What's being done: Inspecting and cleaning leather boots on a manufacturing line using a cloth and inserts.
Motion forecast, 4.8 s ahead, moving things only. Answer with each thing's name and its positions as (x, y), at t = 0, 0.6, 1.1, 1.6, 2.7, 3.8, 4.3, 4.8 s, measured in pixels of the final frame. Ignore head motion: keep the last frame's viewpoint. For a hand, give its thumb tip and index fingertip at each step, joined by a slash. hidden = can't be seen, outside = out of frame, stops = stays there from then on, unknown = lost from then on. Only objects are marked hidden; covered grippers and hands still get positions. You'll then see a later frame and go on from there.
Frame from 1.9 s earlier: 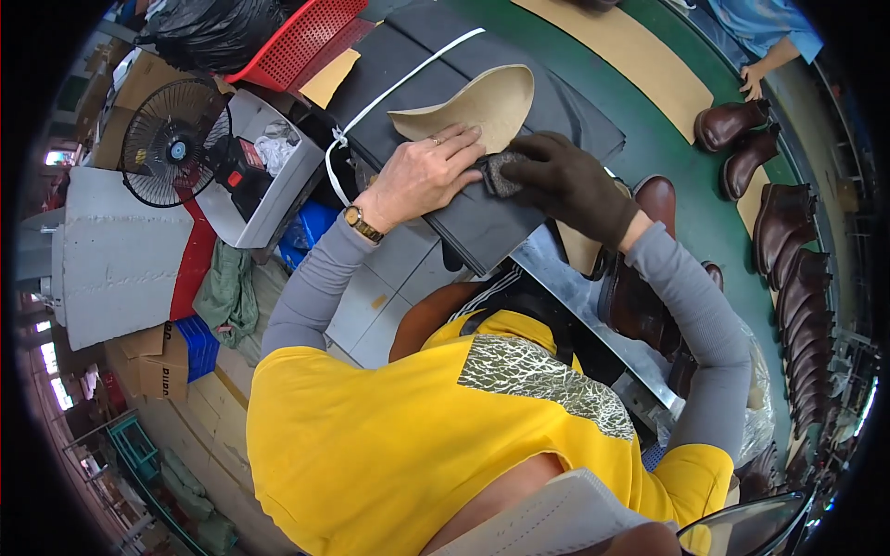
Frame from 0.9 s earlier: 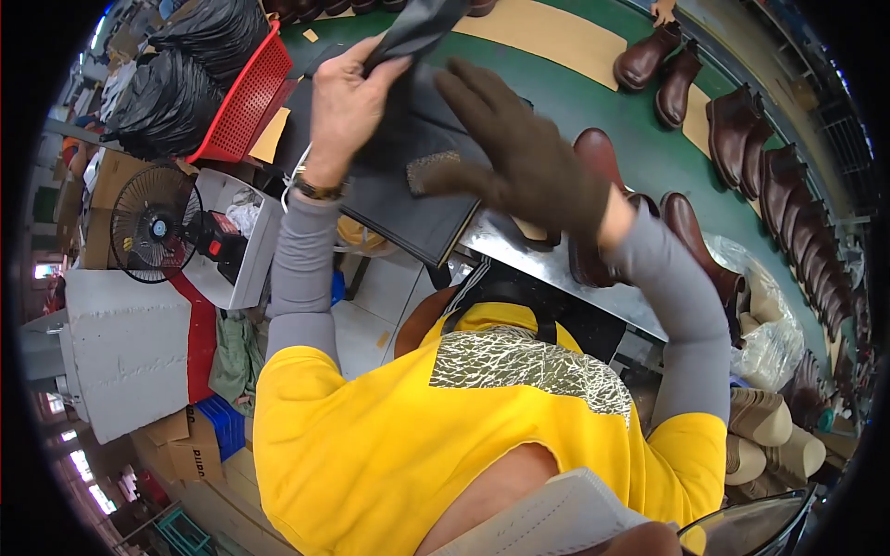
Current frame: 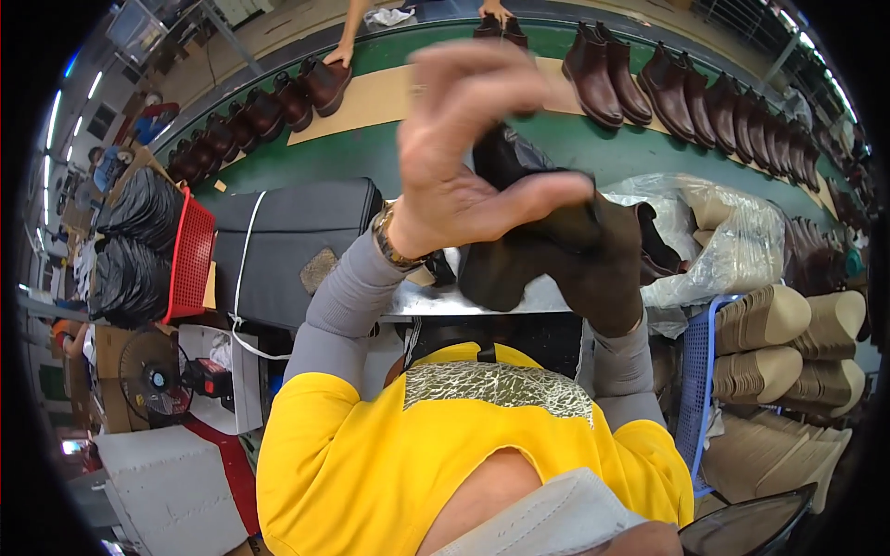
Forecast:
black wrapping paper sheet: (521, 229) (512, 146) (569, 186) (709, 229) hidden hidden hidden hidden
brown leather boot: (656, 250) (656, 250) (656, 250) (656, 250) (617, 223) (437, 305) (491, 181) (629, 183)
left hand: (574, 208)/(540, 100) (452, 111)/(428, 46) (549, 230)/(605, 80) (706, 206)/(672, 164) (591, 253)/(614, 183) (322, 243)/(406, 205) (367, 231)/(448, 20) (560, 138)/(548, 94)
right hand: (517, 256)/(521, 190) (532, 225)/(529, 193) (625, 195)/(574, 173) (719, 273)/(728, 256) (617, 251)/(627, 230) (368, 217)/(405, 161) (568, 312)/(567, 267) (615, 250)/(632, 217)

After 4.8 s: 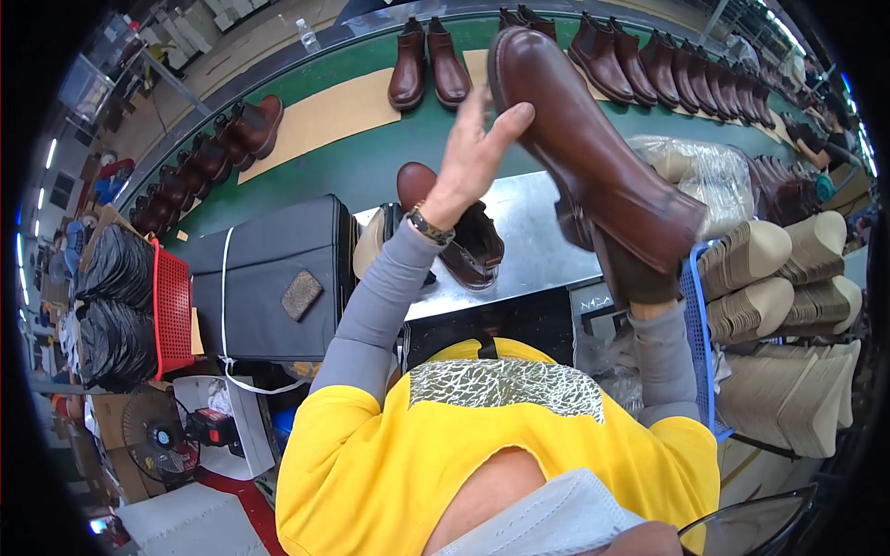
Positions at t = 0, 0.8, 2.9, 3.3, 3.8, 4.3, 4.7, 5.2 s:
brown leather boot: (591, 150) (552, 219) (354, 56) (346, 95) stops
brown leather boot: (462, 239) (462, 239) (330, 85) (316, 106) stops
brown leather boot: (407, 67) (407, 67) (407, 67) (422, 77) (418, 77) (486, 168) (539, 248) (554, 226)
brown leather boot: (448, 65) (448, 65) (448, 65) (450, 79) (448, 82) (431, 126) (487, 219) (502, 225)
left hand: (515, 116)/(497, 78) (543, 195)/(538, 182) (313, 172)/(307, 163) (322, 177)/(318, 164) (324, 182)/(320, 170) (327, 147)/(323, 137) (502, 197)/(507, 172) (516, 193)/(510, 188)
right hand: (590, 218)/(600, 183) (558, 186)/(551, 173) (328, 81)/(331, 72) (417, 34)/(441, 29) (435, 43)/(444, 37) (492, 113)/(477, 110) (554, 223)/(552, 192) (576, 197)/(567, 191)

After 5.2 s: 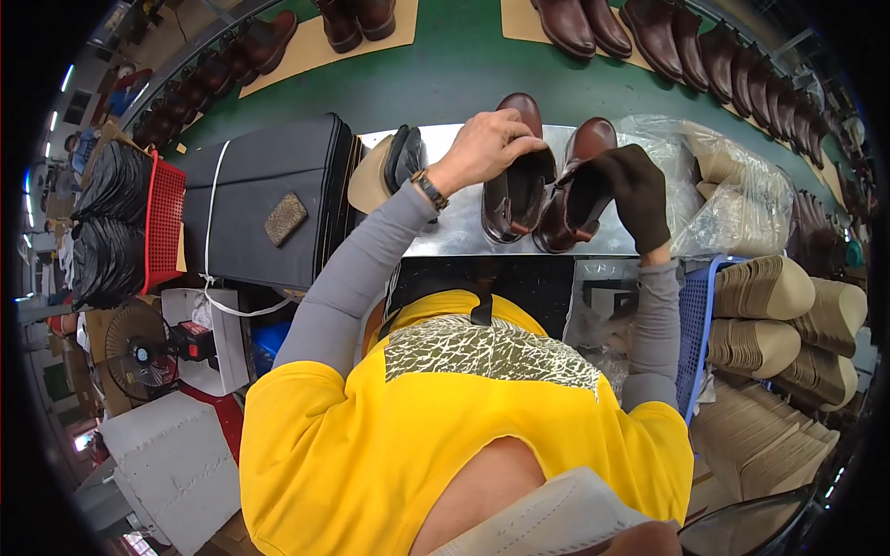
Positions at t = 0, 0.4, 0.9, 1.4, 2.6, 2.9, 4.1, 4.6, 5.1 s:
brown leather boot: (574, 190) (577, 191) (565, 188) (565, 188) (565, 188) (565, 188) (606, 165) (616, 172) (560, 160)
black paper-wrapped insert: (412, 153) (412, 153) (417, 202) (426, 202) (446, 160) (546, 136) hidden hidden hidden
left hand: (539, 146)/(534, 137) (544, 135)/(535, 144) (430, 151)/(410, 143) (428, 137)/(418, 131) (414, 109)/(472, 44) (555, 81)/(527, 56) (614, 186)/(629, 198) (610, 159)/(619, 153) (485, 175)/outside
right hand: (606, 166)/(597, 157) (604, 162)/(590, 154) (560, 205)/(562, 186) (431, 221)/(422, 225) (482, 205)/(469, 156) (583, 187)/(654, 140) (669, 171)/(681, 156) (621, 183)/(621, 175) (609, 236)/(618, 219)

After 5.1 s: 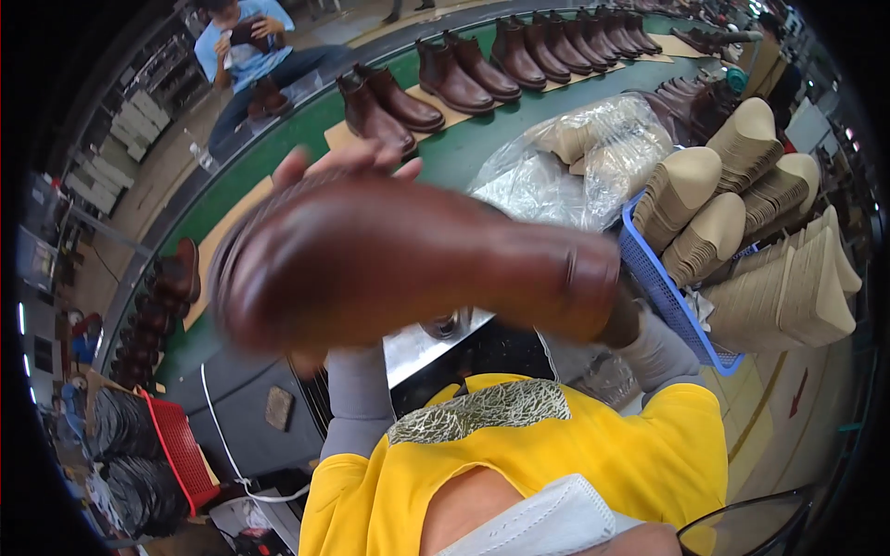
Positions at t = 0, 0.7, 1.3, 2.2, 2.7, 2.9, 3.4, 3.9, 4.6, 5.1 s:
brown leather boot: (410, 261) (339, 340) (430, 201) (523, 180) (529, 203) stops
brown leather boot: (445, 324) (445, 324) (445, 324) (445, 324) (445, 324) (445, 324) (424, 289) (409, 268) (419, 287) (415, 362)
black paper-wrapped insert: hidden hidden hidden (360, 326) (306, 296) (290, 285) (439, 232) (476, 262) hidden hidden
left hand: (336, 318)/(305, 144) (208, 338)/(203, 275) (352, 336)/(301, 150) (352, 271)/(333, 271) (327, 238)/(301, 195) (374, 229)/(298, 191) (422, 250)/(419, 221) (470, 252)/(462, 246) (364, 327)/(298, 248) (342, 489)/(311, 303)
right hand: (502, 275)/(497, 259) (461, 268)/(466, 253) (514, 232)/(516, 218) (551, 193)/(557, 180) (408, 262)/(379, 253) (385, 273)/(380, 240) (486, 226)/(478, 222) (509, 277)/(513, 257) (427, 321)/(397, 286) (424, 341)/(376, 313)

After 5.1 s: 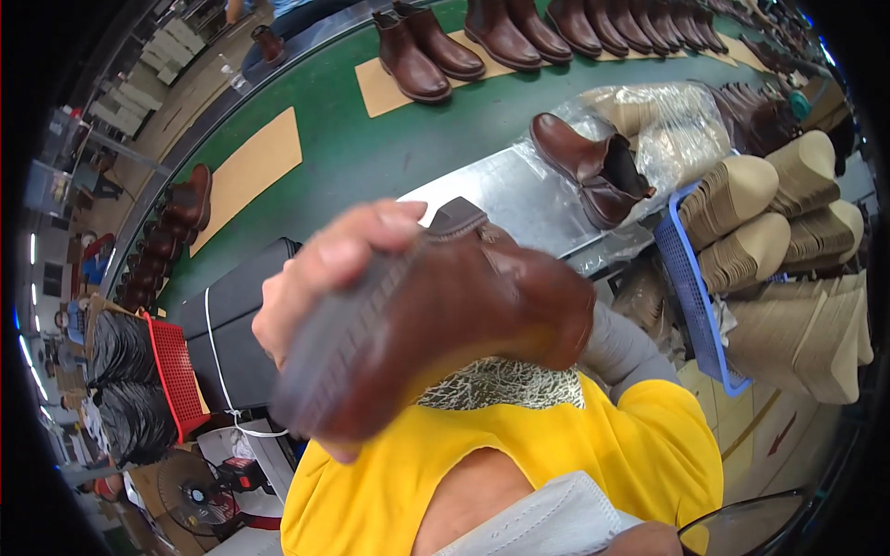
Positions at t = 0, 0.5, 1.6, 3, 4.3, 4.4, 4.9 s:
brown leather boot: (591, 170) (591, 170) (564, 154) (321, 82) (333, 101) stops
brown leather boot: (438, 320) (417, 295) (526, 171) (306, 113) stops
brown leather boot: (409, 63) (409, 63) (409, 63) (409, 63) (426, 106) (459, 165) (499, 195)
brown leather boot: (445, 46) (445, 46) (445, 46) (445, 46) (377, 81) (405, 135) (450, 216)
left hand: (336, 464)/(331, 244) (271, 410)/(293, 186) (528, 199)/(529, 184) (205, 375)/(263, 57) (401, 216)/(366, 207) (364, 218)/(338, 204) (443, 158)/(438, 155)
right hand: (455, 300)/(405, 258) (522, 329)/(499, 295) (583, 207)/(576, 184) (334, 98)/(330, 67) (434, 51)/(416, 55) (461, 111)/(446, 116) (518, 160)/(512, 143)

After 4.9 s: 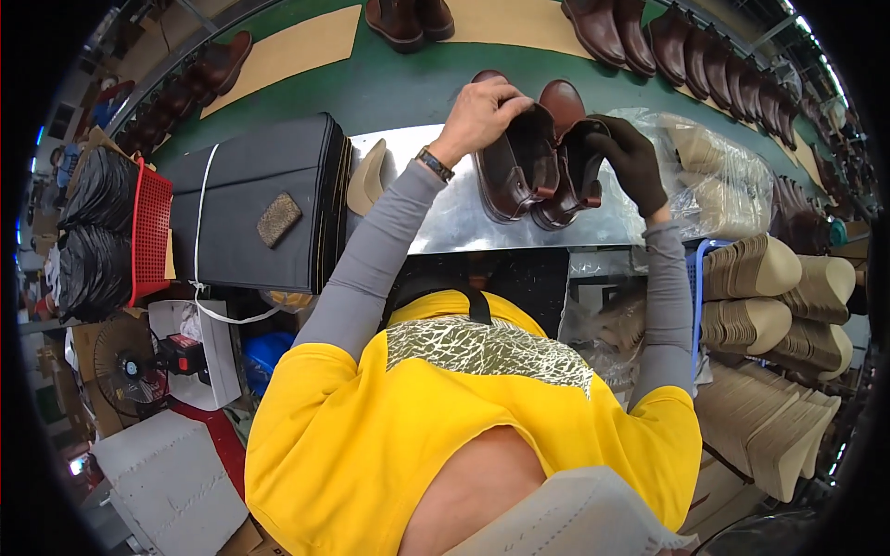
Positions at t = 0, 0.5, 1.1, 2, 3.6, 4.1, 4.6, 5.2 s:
tan cardboard shoe insert: hidden hidden hidden (838, 276) (514, 90) (182, 211) (230, 204) (239, 206)
left hand: (526, 103)/(519, 99) (521, 100)/(510, 112) (487, 94)/(493, 93) (460, 65)/(471, 79) (470, 109)/(459, 64) (184, 210)/(161, 200) (247, 244)/(248, 214) (263, 239)/(253, 233)
right hand: (595, 138)/(594, 121) (581, 127)/(574, 115) (671, 116)/(669, 117) (841, 305)/(840, 294) (838, 290)/(843, 285) (640, 141)/(632, 104) (300, 229)/(266, 220) (306, 214)/(279, 219)

